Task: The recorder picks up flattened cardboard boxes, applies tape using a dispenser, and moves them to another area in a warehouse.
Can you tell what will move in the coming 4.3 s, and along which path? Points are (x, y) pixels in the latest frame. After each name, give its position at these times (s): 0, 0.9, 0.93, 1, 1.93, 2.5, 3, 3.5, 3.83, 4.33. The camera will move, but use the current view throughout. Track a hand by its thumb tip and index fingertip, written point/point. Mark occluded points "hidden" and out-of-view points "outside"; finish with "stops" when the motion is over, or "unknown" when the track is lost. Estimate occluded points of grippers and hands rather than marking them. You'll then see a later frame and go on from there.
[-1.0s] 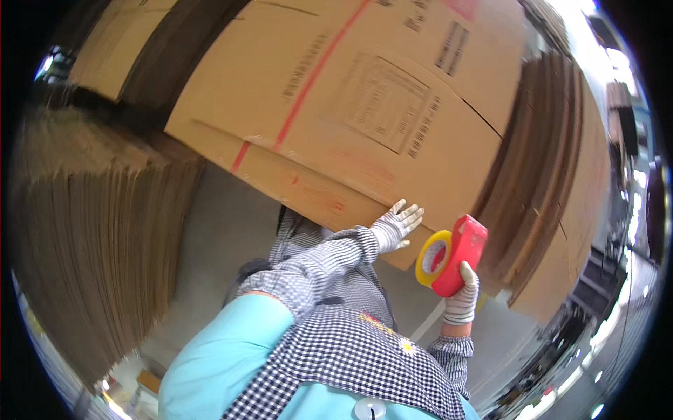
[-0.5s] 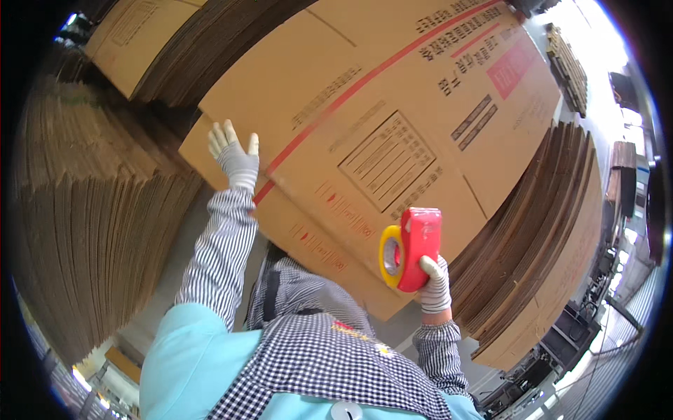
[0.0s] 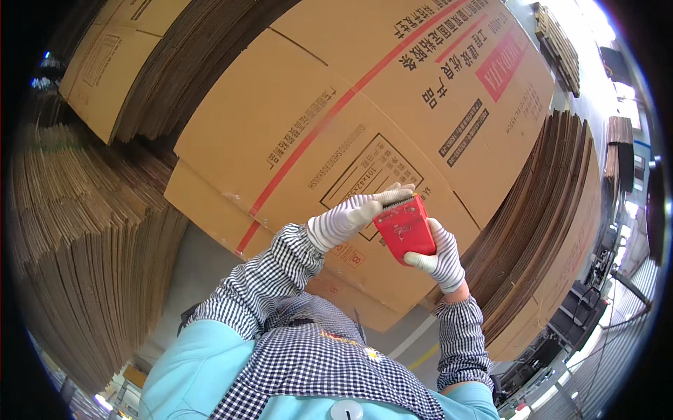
red tape dispenser with yellow roll: (405, 229) (437, 166) (443, 172) (456, 187) (412, 260) (418, 222) (417, 214) (470, 231) (417, 319) (381, 363)
flattened printed cardboard box: (373, 115) (373, 115) (373, 115) (373, 115) (373, 115) (373, 115) (373, 115) (373, 115) (462, 68) (383, 155)
left hand: (368, 190)/(407, 195) (336, 62)/(330, 57) (334, 67)/(334, 64) (336, 71)/(342, 72) (382, 218)/(407, 221) (303, 104)/(296, 99) (313, 109)/(318, 109) (319, 108)/(322, 108) (391, 90)/(393, 96) (266, 250)/(269, 244)
right hand: (404, 256)/(412, 223) (444, 167)/(449, 173) (448, 171)/(449, 175) (457, 182)/(457, 186) (420, 272)/(417, 250) (413, 220)/(425, 216) (421, 214)/(429, 216) (446, 236)/(455, 234) (417, 313)/(424, 318) (384, 355)/(384, 361)

